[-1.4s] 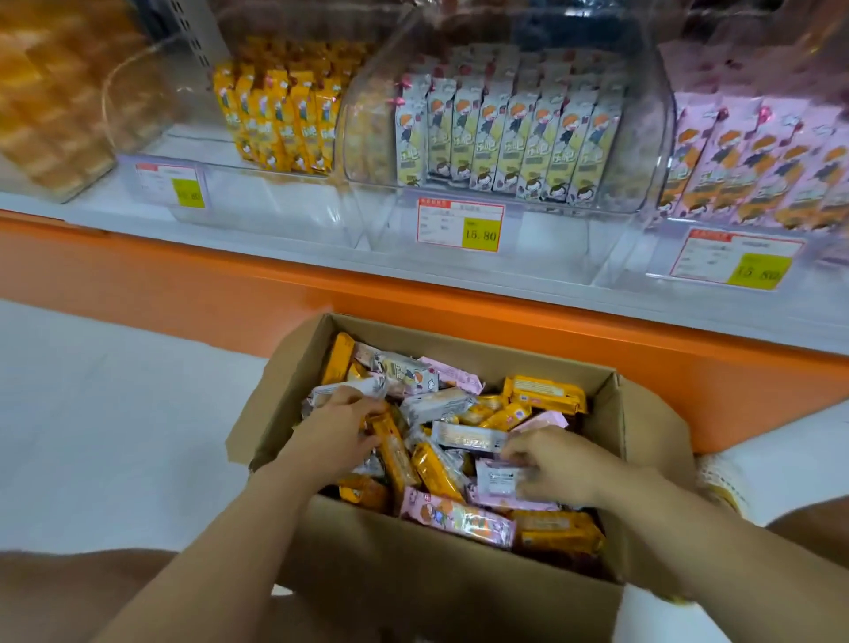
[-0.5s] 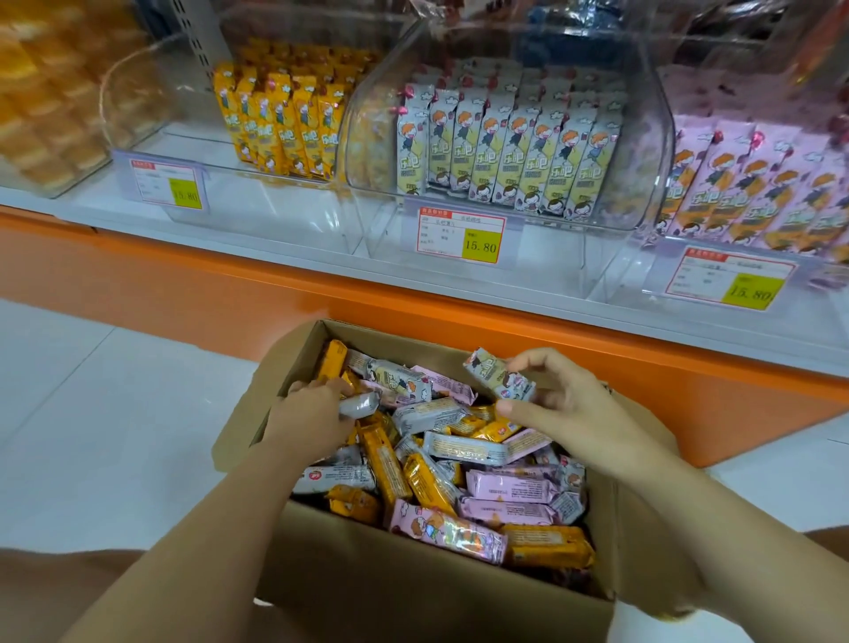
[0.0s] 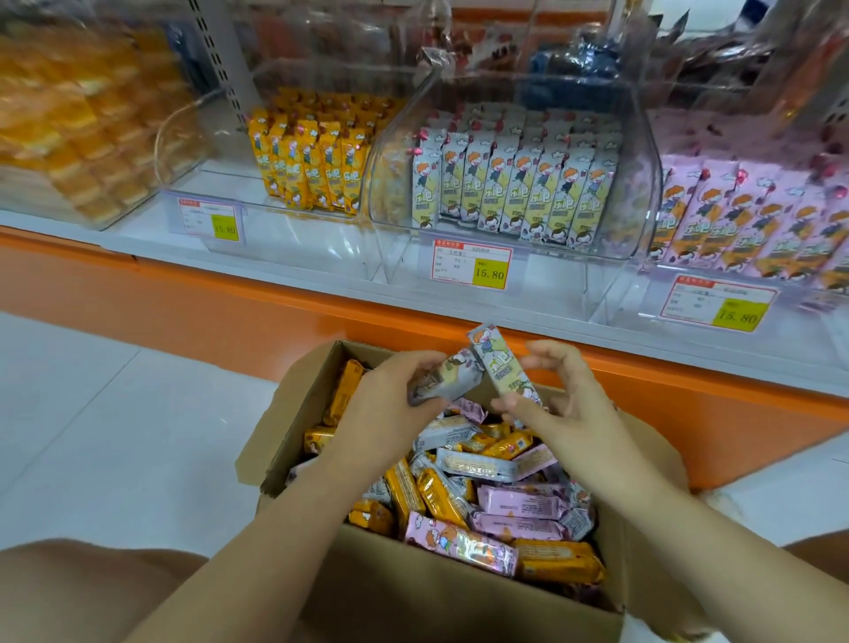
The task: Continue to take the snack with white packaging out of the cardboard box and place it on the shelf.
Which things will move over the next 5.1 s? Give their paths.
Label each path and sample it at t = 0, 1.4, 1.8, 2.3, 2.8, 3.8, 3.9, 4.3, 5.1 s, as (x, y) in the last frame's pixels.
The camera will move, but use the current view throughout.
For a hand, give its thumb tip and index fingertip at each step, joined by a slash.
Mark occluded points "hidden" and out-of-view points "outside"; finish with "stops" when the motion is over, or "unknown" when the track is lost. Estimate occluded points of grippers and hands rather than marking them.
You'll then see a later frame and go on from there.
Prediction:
white snack packet: (448, 379) (431, 142) (419, 158) (445, 194) stops
white snack packet: (505, 367) (483, 154) (456, 167) (471, 205) (471, 198) stops
white snack packet: (414, 399) (414, 399) (414, 399) (414, 399) (414, 399) (414, 399) (422, 403) (432, 405) (439, 352)
white snack packet: (444, 432) (444, 432) (444, 432) (444, 432) (444, 432) (444, 432) (444, 432) (442, 437) (464, 370)
left hand: (446, 394)/(444, 347) (463, 167)/(465, 51) (429, 174)/(436, 61) (385, 158)/(397, 122) (394, 172)/(402, 144) (404, 404)/(409, 373) (404, 405)/(419, 371) (432, 407)/(437, 376) (463, 351)/(469, 299)
right hand: (497, 394)/(520, 344) (436, 144)/(438, 78) (424, 165)/(421, 131) (453, 178)/(464, 151) (461, 170)/(470, 120) (495, 454)/(485, 423) (484, 445)/(475, 414) (464, 435)/(456, 415) (446, 316)/(460, 318)

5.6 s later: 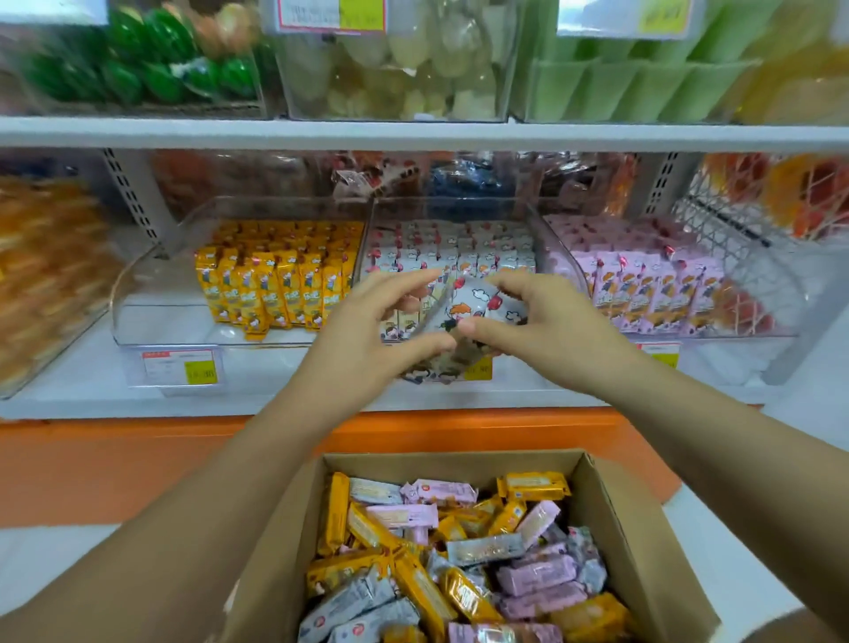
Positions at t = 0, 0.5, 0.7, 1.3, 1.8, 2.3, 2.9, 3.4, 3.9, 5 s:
white snack packet: (436, 326) (448, 304) stops
white snack packet: (475, 322) (469, 308) (471, 303) stops
white snack packet: hidden hidden hidden hidden hidden hidden (350, 559) (447, 438) (483, 346) (530, 276)
white snack packet: (486, 549) (486, 549) (486, 549) (486, 549) (486, 549) (465, 555) (473, 502) (543, 418) (580, 385) (580, 270)
left hand: (455, 334)/(446, 266) (366, 282)/(366, 256) (366, 281)/(365, 257) (368, 327)/(382, 312) (385, 521)/(395, 512) (394, 581)/(390, 550) (363, 519)/(378, 496) (420, 422)/(454, 385) (457, 356)/(457, 332) (573, 274)/(588, 238)
right hand: (456, 321)/(455, 302) (449, 293)/(461, 263) (455, 286)/(463, 250) (476, 305)/(472, 294) (494, 517)/(480, 504) (475, 549)/(451, 519) (472, 505)/(461, 470) (539, 420)/(545, 407) (599, 361)/(581, 339) (565, 262)/(595, 218)

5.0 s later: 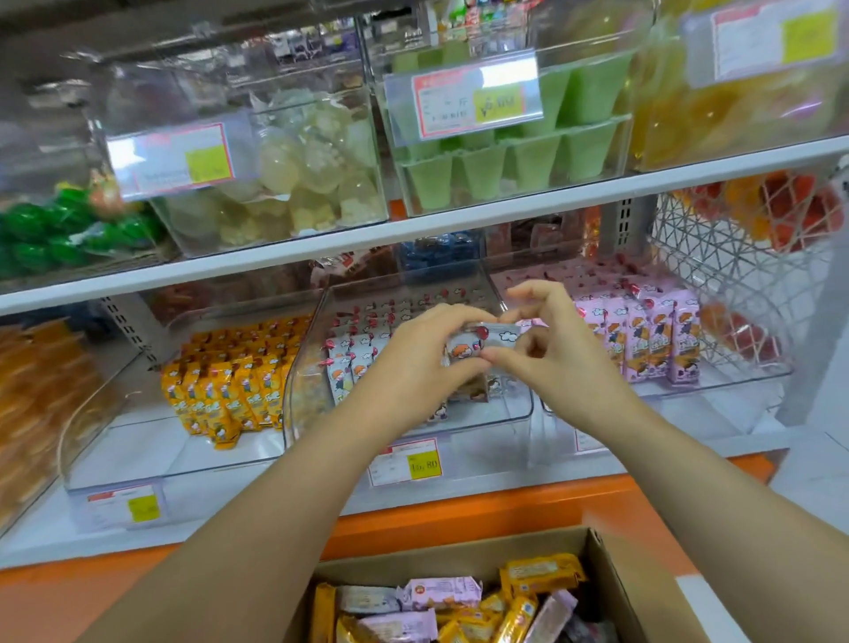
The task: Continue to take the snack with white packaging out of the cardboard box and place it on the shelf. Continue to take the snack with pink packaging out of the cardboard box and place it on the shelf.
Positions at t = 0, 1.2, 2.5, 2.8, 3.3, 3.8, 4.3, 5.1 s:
white snack packet: (464, 355) (460, 390) (454, 384) (454, 387) (453, 379) (452, 370) stops
white snack packet: (497, 351) (487, 372) (475, 375) stops
left hand: (494, 355)/(504, 313) (472, 372)/(500, 328) (465, 377)/(465, 340) (476, 369)/(469, 338) (443, 392)/(452, 386) (386, 638)/(394, 603) outside outside/(462, 626)
right hand: (481, 345)/(504, 294) (513, 364)/(501, 323) (510, 364)/(503, 323) (509, 366)/(503, 321) (512, 454)/(504, 437) outside/(518, 637) outside outside

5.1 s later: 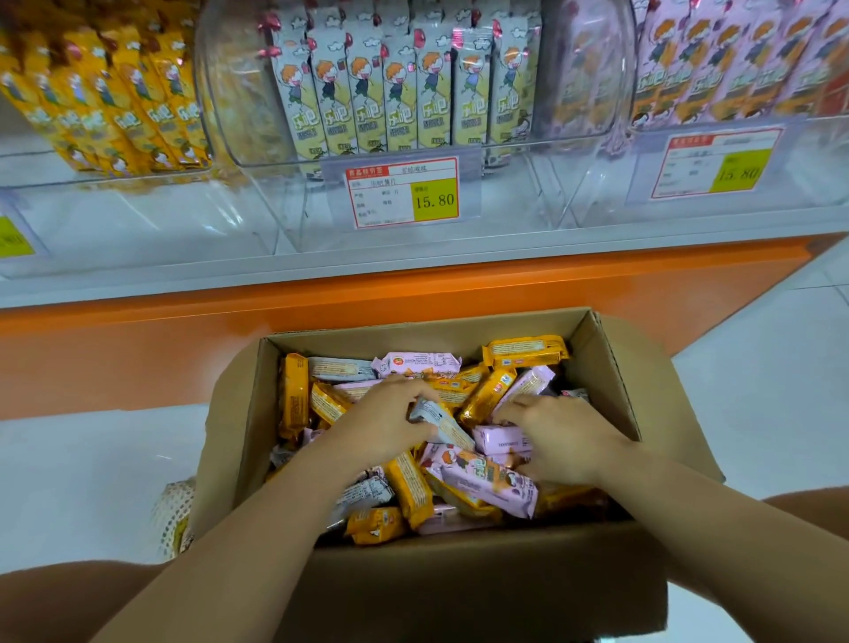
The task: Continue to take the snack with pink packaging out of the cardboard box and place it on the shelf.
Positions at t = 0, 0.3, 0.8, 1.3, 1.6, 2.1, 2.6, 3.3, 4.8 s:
pink snack packet: (480, 480) (485, 482) (453, 462) (423, 404) (416, 384) (428, 377) (405, 364) outside outside
pink snack packet: (504, 440) (506, 421) (498, 422) (497, 407) (516, 337) (448, 351) (435, 350) (659, 219) (652, 82)
pink snack packet: hidden hidden hidden hidden (519, 418) (519, 418) (509, 411) (845, 229) (719, 43)
white snack packet: (442, 424) (444, 429) (447, 436) (450, 443) (450, 443) (450, 443) (450, 443) (450, 443) hidden
left hand: (440, 424)/(444, 391) (469, 468)/(474, 435) (440, 461)/(438, 431) (429, 379)/(427, 357) (427, 367)/(427, 333) (437, 369)/(435, 322) (429, 353)/(412, 301) (693, 201)/(721, 112) outside
right hand: (507, 453)/(484, 407) (499, 446)/(490, 383) (497, 463)/(484, 424) (504, 457)/(492, 424) (523, 329)/(527, 278) (484, 352)/(492, 371) (544, 416)/(522, 369) (729, 221)/(734, 129) (704, 54)/outside

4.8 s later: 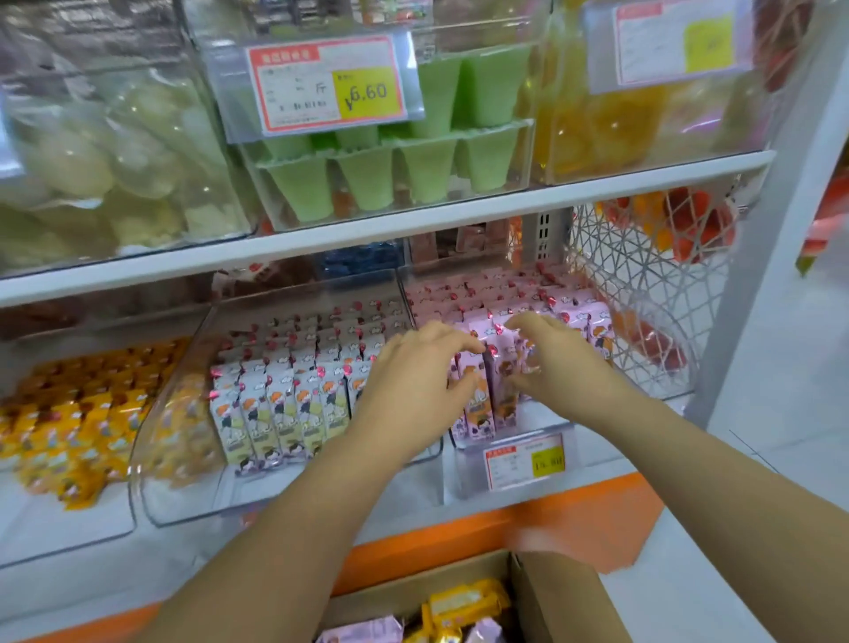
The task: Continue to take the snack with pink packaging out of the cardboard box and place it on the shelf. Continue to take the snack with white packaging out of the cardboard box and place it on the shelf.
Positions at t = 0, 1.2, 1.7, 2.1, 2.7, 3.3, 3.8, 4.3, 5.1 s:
white snack packet: outside outside outside outside outside (300, 580) (242, 484) (217, 427) (219, 453)
white snack packet: hidden outside outside outside outside (376, 517) (291, 428) (267, 415) (232, 454)
left hand: (480, 365)/(487, 341) outside outside outside outside/(251, 600) (318, 571)/(298, 542) (273, 478)/(241, 368) (219, 401)/(219, 363) (149, 508)/(176, 476)
right hand: (504, 373)/(501, 322) outside outside outside outside (366, 557)/(380, 494) (273, 467)/(278, 405) (251, 414)/(267, 404) (241, 481)/(227, 462)

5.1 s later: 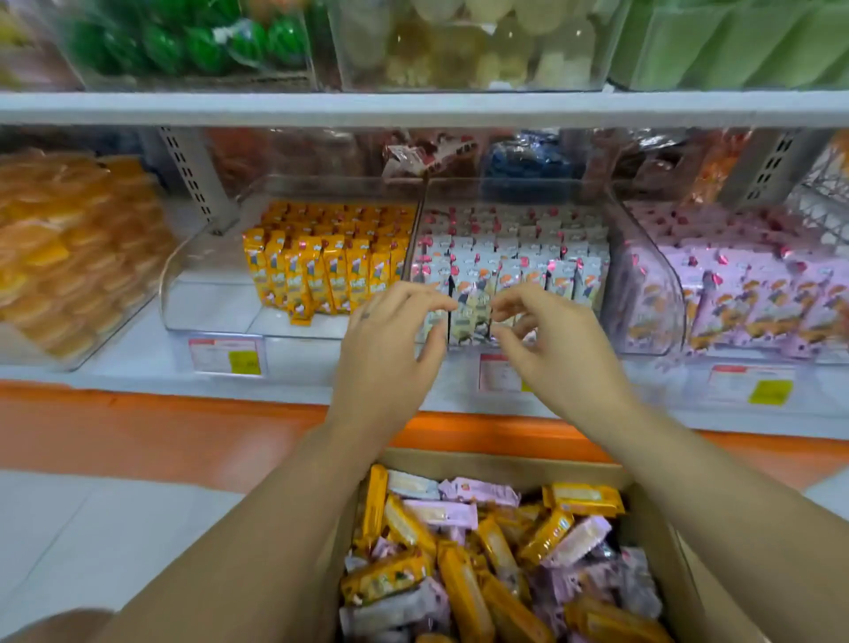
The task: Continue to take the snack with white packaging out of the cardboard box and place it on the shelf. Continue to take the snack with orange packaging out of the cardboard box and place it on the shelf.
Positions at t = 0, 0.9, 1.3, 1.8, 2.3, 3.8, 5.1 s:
orange snack packet: (386, 577) (410, 579) (415, 572) (456, 528) (459, 518) (396, 509) (193, 290)
orange snack packet: (513, 611) (508, 618) (517, 611) (501, 535) (494, 521) (411, 495) (232, 268)
orange snack packet: (466, 593) (466, 593) (466, 593) (466, 593) (466, 593) (467, 593) (337, 283)
left hand: (440, 318)/(451, 302) (409, 592)/(414, 549) (435, 559)/(420, 524) (465, 503)/(466, 480) (466, 486)/(468, 448) (406, 492)/(413, 463) (227, 257)/(223, 217)
right hand: (496, 323)/(487, 304) (484, 603)/(482, 545) (512, 599)/(489, 541) (506, 527)/(493, 487) (475, 519)/(485, 462) (456, 601)/(468, 548) (338, 293)/(338, 236)

